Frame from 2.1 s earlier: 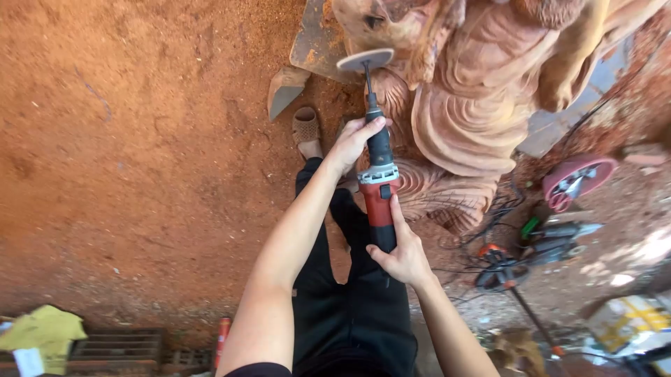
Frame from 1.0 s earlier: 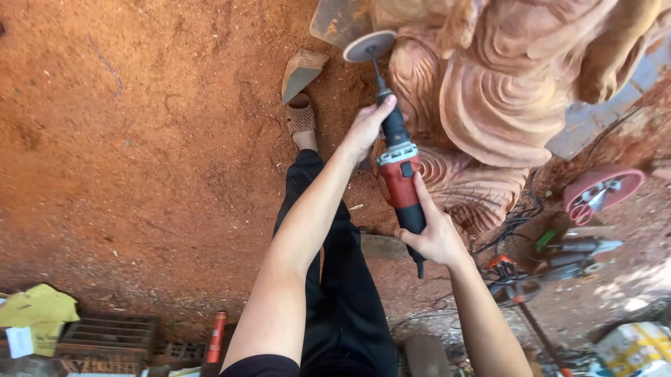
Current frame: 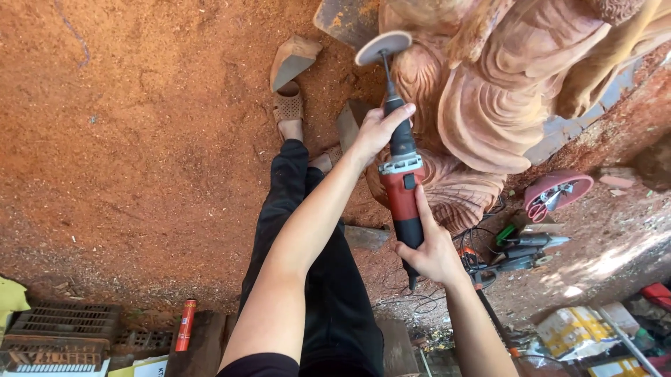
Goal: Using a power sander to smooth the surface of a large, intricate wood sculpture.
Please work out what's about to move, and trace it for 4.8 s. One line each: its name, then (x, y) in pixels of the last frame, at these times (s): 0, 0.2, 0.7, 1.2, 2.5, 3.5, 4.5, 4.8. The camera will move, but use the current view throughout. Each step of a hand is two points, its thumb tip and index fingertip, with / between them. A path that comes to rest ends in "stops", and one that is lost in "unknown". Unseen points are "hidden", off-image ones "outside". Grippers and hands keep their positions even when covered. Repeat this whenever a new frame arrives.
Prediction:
red and black power sander with disc: (402, 165) (408, 173) (416, 176) (419, 169) (431, 176) (442, 182) (495, 263) (495, 261)
left hand: (420, 107)/(416, 123) (428, 110)/(424, 124) (431, 116)/(426, 119) (439, 109)/(432, 118) (448, 113)/(438, 124) (432, 123)/(428, 117) (509, 210)/(494, 194) (509, 210)/(492, 192)
right hand: (396, 245)/(421, 187) (399, 255)/(436, 189) (423, 195)/(432, 154) (424, 181)/(435, 148) (428, 190)/(443, 156) (441, 202)/(446, 158) (529, 282)/(507, 252) (527, 279)/(507, 248)

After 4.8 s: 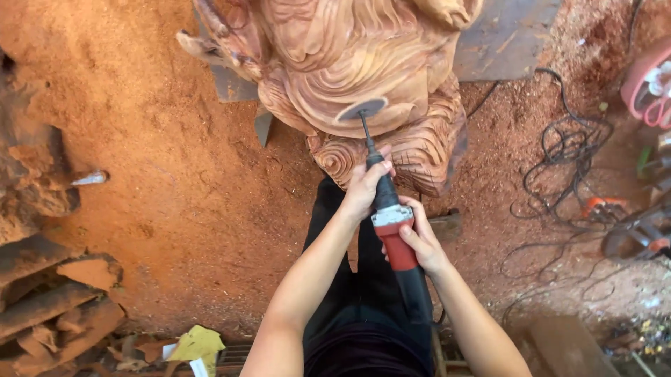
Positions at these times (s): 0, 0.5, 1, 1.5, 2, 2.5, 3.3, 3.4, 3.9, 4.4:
red and black power sander with disc: (392, 217) (402, 216) (447, 202) (462, 199) (446, 220) (464, 185) (436, 190) (444, 185) (468, 154) (417, 183)
left hand: (391, 162)/(389, 149) (400, 160)/(402, 152) (441, 144)/(443, 149) (451, 145)/(444, 136) (415, 167)/(407, 158) (451, 136)/(440, 129) (440, 138)/(432, 134) (446, 137)/(439, 133) (462, 102)/(452, 113) (417, 125)/(415, 135)
right hand: (401, 225)/(396, 200) (410, 226)/(406, 202) (462, 210)/(446, 186) (483, 206)/(461, 185) (482, 228)/(453, 194) (491, 188)/(466, 169) (457, 192)/(445, 173) (462, 191)/(448, 169) (485, 165)/(467, 142) (417, 195)/(421, 164)

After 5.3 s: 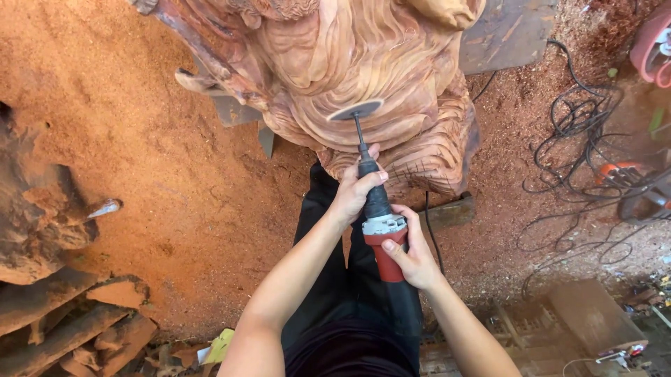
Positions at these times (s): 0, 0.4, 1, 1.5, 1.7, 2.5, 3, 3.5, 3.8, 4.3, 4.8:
red and black power sander with disc: (384, 225) (378, 226) (371, 228) (367, 225) (362, 225) (342, 231) (391, 230) (412, 221) (421, 220) (430, 210) (437, 205)
left hand: (388, 175)/(387, 175) (379, 178)/(379, 176) (371, 183)/(372, 180) (368, 182)/(369, 181) (366, 183)/(366, 181) (354, 185)/(354, 184) (392, 184)/(392, 184) (404, 175)/(403, 177) (411, 174)/(409, 174) (419, 165)/(419, 167) (424, 160)/(423, 164)
right hand: (386, 238)/(395, 207) (376, 241)/(386, 206) (368, 241)/(379, 207) (363, 237)/(374, 203) (357, 236)/(368, 202) (331, 242)/(354, 209) (385, 244)/(399, 206) (410, 237)/(415, 198) (421, 237)/(423, 199) (431, 229)/(433, 190) (437, 220)/(436, 181)

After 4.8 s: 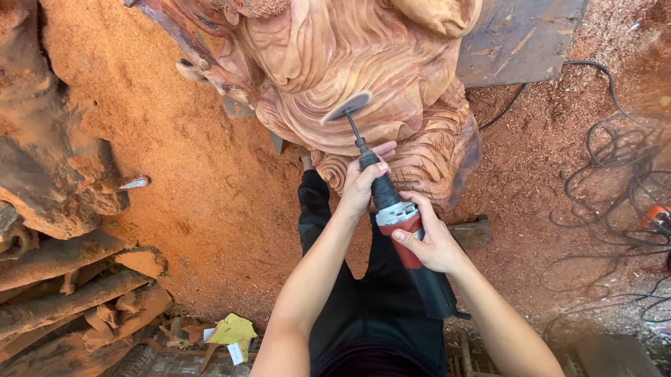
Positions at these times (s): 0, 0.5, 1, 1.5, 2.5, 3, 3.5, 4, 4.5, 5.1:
red and black power sander with disc: (396, 215) (428, 215) (390, 217) (408, 204) (460, 143) (465, 138) (531, 145) (574, 147) (478, 154) (461, 142)
left hand: (387, 167)/(390, 171) (438, 160)/(436, 159) (374, 167)/(382, 152) (391, 155)/(401, 164) (450, 89)/(450, 100) (451, 86)/(452, 100) (365, 74)/(363, 72) (356, 39)/(347, 42) (466, 107)/(473, 104) (428, 104)/(441, 101)
right hand: (390, 229)/(401, 190) (438, 234)/(447, 191) (389, 234)/(397, 192) (401, 221)/(408, 177) (464, 149)/(461, 118) (465, 149)/(459, 113) (551, 170)/(534, 123) (597, 177)/(581, 129) (493, 164)/(486, 133) (467, 154)/(459, 123)

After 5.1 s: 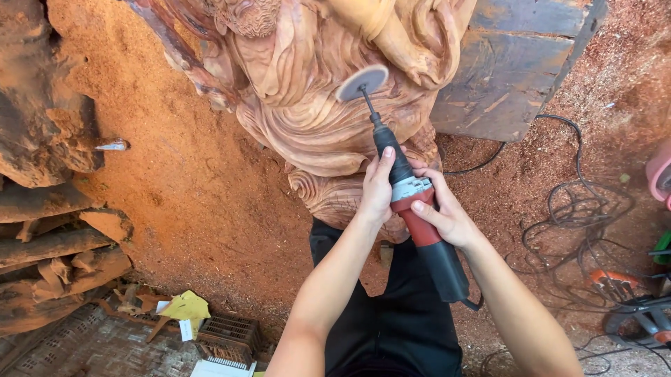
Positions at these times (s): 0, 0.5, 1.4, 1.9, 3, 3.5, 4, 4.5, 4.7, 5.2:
red and black power sander with disc: (411, 190) (419, 190) (393, 210) (377, 219) (411, 196) (414, 192) (425, 177) (424, 187) (427, 188) (415, 193)
left hand: (390, 148)/(403, 147) (387, 156)/(401, 148) (376, 167)/(383, 165) (363, 180)/(370, 176) (391, 155)/(394, 152) (390, 156)/(395, 154) (404, 136)/(406, 140) (406, 147)/(410, 152) (408, 148)/(412, 153) (404, 150)/(406, 154)
right hand: (410, 204)/(412, 172) (421, 206)/(417, 168) (393, 228)/(394, 184) (376, 237)/(378, 196) (417, 211)/(411, 173) (421, 207)/(411, 169) (437, 188)/(426, 161) (434, 197)/(425, 169) (434, 200)/(426, 166) (420, 209)/(420, 175)

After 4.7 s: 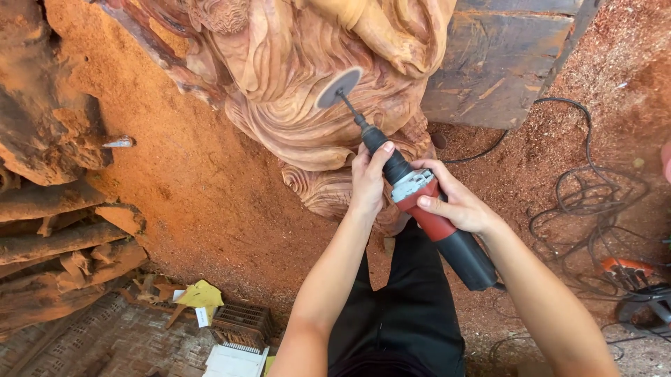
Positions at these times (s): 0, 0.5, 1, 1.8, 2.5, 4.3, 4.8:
red and black power sander with disc: (412, 184) (402, 189) (392, 195) (423, 187) (411, 198) hidden hidden
left hand: (393, 144)/(398, 148) (388, 145)/(392, 149) (393, 148)/(393, 152) (413, 143)/(407, 141) (403, 155)/(399, 148) unknown
right hand: (417, 197)/(412, 161) (406, 205)/(408, 170) (397, 206)/(403, 179) (427, 201)/(424, 168) (417, 210)/(417, 180) (592, 276)/(602, 269) outside

